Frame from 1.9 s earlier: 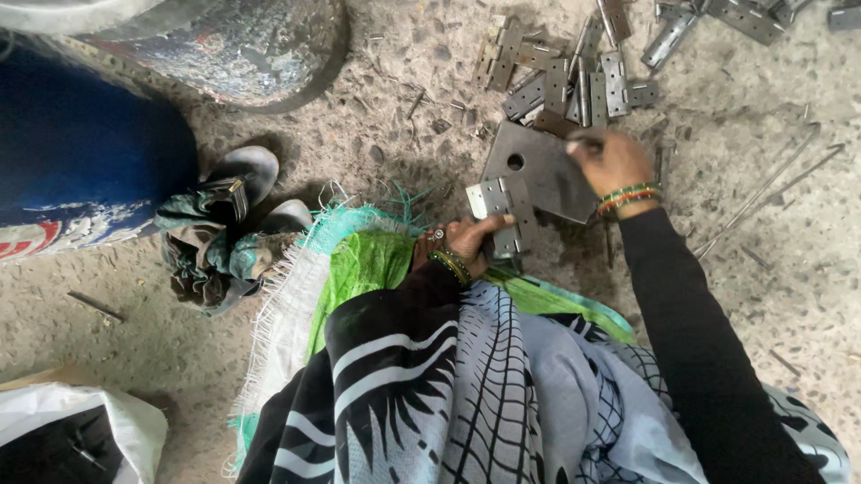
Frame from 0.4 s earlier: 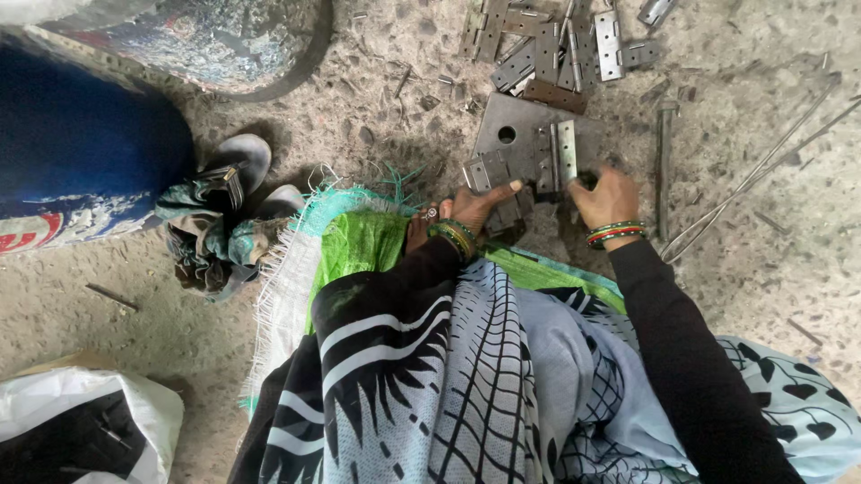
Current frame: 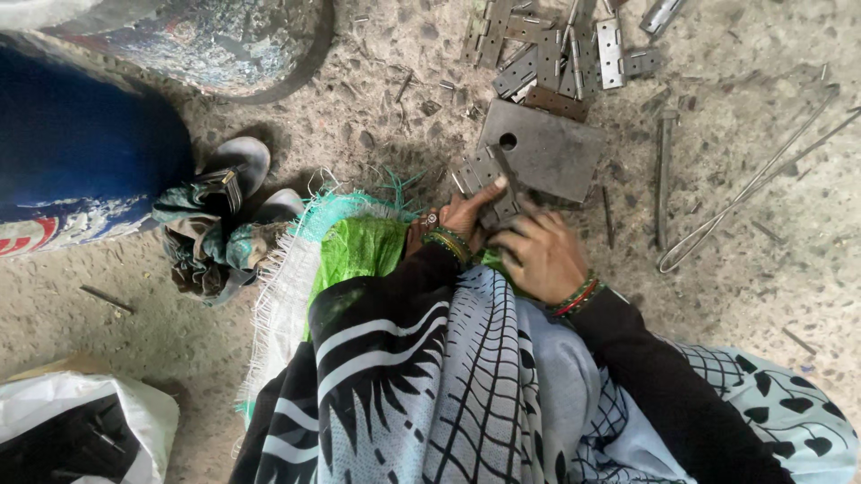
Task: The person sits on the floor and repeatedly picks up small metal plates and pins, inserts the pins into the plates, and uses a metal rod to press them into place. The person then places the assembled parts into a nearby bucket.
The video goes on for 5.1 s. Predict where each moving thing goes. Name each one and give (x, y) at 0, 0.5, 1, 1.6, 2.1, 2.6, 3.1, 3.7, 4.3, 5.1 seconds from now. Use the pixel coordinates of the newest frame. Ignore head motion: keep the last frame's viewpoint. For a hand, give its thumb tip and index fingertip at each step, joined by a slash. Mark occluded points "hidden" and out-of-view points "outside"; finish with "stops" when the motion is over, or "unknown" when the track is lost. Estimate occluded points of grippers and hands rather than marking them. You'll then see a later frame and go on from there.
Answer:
long steel bolt rod: (665, 177) (665, 177) (665, 177) (665, 177) (665, 177) (669, 180) (726, 108) (666, 202) (550, 195) (697, 164)
stack of steel hinges: (487, 186) (490, 192) (498, 196) (493, 195) (494, 197) (547, 165) (550, 169) (546, 167) (549, 166) (545, 173)
steel hinge: (589, 65) (575, 43) (620, 138) (566, 167) (530, 196) hidden hidden hidden hidden hidden
left hand: (492, 185)/(495, 190) (498, 189)/(505, 186) (511, 194)/(506, 190) (508, 195)/(504, 190) (505, 198)/(496, 192) (566, 194)/(564, 153) (557, 201)/(562, 167) (548, 201)/(553, 167) (545, 201)/(551, 161) (544, 200)/(547, 170)
right hand: (506, 252)/(501, 241) (566, 65)/(591, 62) (613, 159)/(606, 109) (576, 185)/(600, 166) (521, 213)/(545, 189) (654, 194)/(685, 179) (706, 170)/(691, 171) (609, 220)/(599, 217) (564, 221)/(574, 229) (658, 217)/(633, 228)

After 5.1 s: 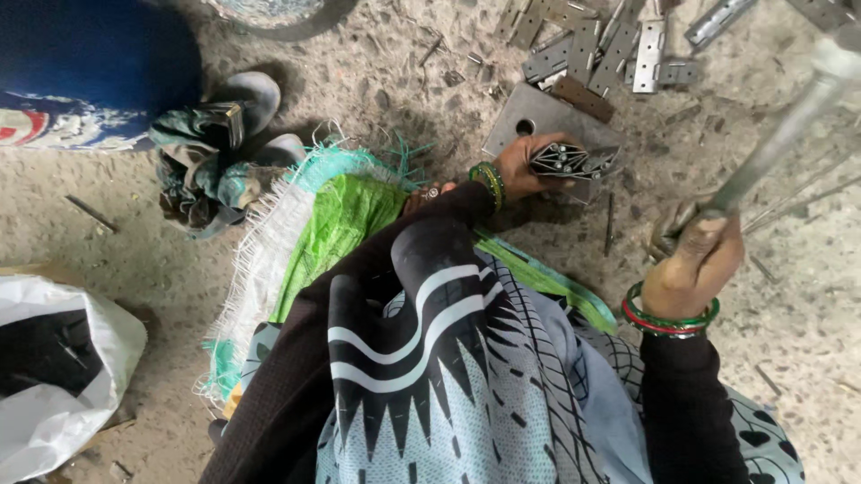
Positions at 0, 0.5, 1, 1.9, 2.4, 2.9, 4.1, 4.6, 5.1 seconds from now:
long steel bolt rod: (756, 161) (684, 168) (582, 164) hidden hidden (685, 174) stops
stack of steel hinges: (572, 161) (571, 163) (567, 152) outside outside outside hidden hidden hidden
bunch of dark steel hinges: hidden hidden hidden hidden hidden hidden (493, 37) (480, 155) (494, 179)
grey steel hinge: hidden hidden hidden hidden hidden hidden (578, 16) (566, 23) (555, 110)
left hand: (568, 187)/(577, 157) (567, 188)/(580, 157) (566, 178)/(573, 145) outside (370, 132)/(366, 69) (524, 170)/(487, 150) (410, 102)/(440, 114) (478, 156)/(498, 155) (502, 167)/(501, 174)
right hand: (688, 218)/(656, 227) (664, 215)/(637, 218) (591, 192)/(592, 223) (653, 191)/(683, 190) (567, 175)/(615, 162) (525, 164)/(551, 155) (496, 57)/(513, 43) (555, 41)/(596, 24) (605, 111)/(610, 110)

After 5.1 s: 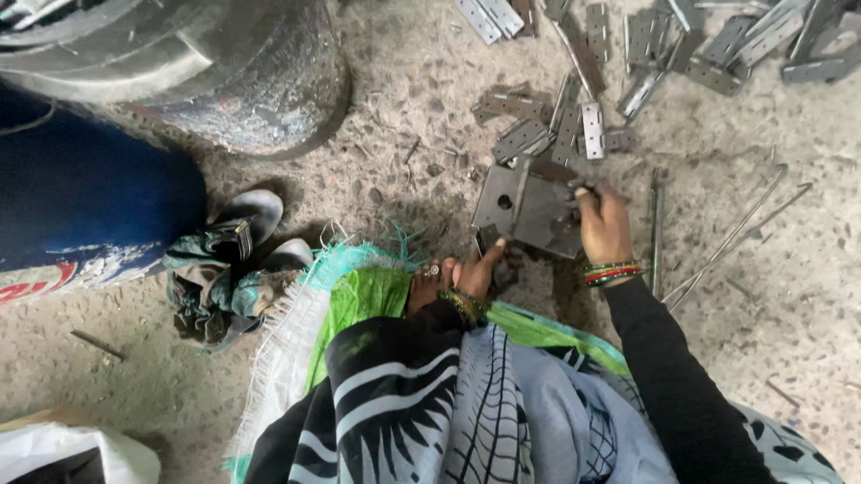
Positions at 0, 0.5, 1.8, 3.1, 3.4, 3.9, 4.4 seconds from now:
bunch of dark steel hinges: (495, 255) (488, 239) (491, 253) (488, 245) (486, 246) (493, 253) (499, 254)
steel hinge: hidden hidden (563, 129) (531, 247) (534, 246) (503, 262) hidden
tarnished steel hinge: hidden hidden hidden (562, 222) (562, 222) (555, 218) (625, 177)
left hand: (501, 245)/(500, 249) (484, 250)/(484, 227) (508, 241)/(509, 244) (510, 246)/(500, 243) (505, 244)/(501, 240) (503, 243)/(505, 245) (507, 244)/(512, 242)
right hand: (585, 189)/(589, 186) (466, 174)/(491, 169) (570, 138)/(573, 136) (529, 265)/(544, 247) (550, 243)/(542, 247) (555, 242)/(577, 215) (616, 219)/(606, 201)

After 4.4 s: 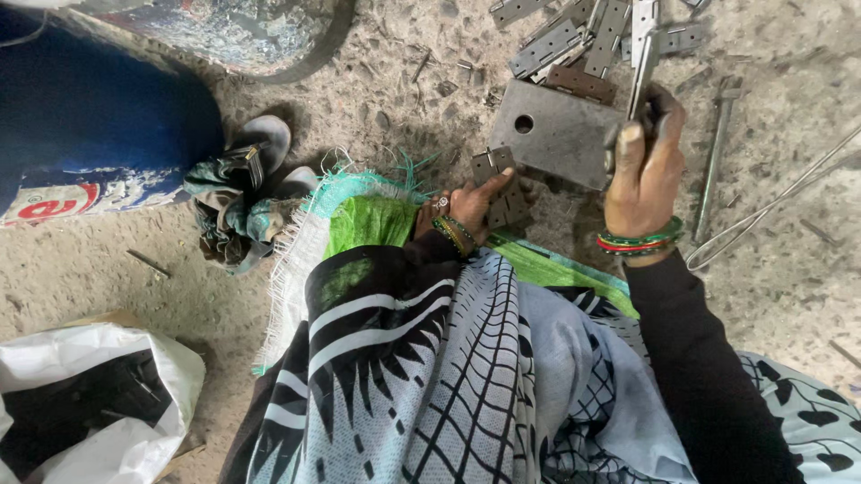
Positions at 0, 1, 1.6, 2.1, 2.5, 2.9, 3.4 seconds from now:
tarnished steel hinge: (642, 81) (528, 173) hidden hidden hidden hidden hidden
shiny silver hinge: (643, 27) (643, 27) (640, 22) (644, 143) (618, 128) (566, 153) (544, 168)
left hand: (507, 174)/(516, 173) (510, 181)/(496, 179) (512, 185)/(512, 183) (513, 179)/(513, 175) (518, 186)/(518, 180) (519, 181)/(518, 187) (516, 179)/(504, 180)
right hand: (626, 135)/(621, 115) (549, 181)/(551, 178) (608, 60)/(637, 33) (659, 125)/(657, 131) (633, 126)/(611, 147) (574, 167)/(580, 182) (564, 174)/(566, 172)

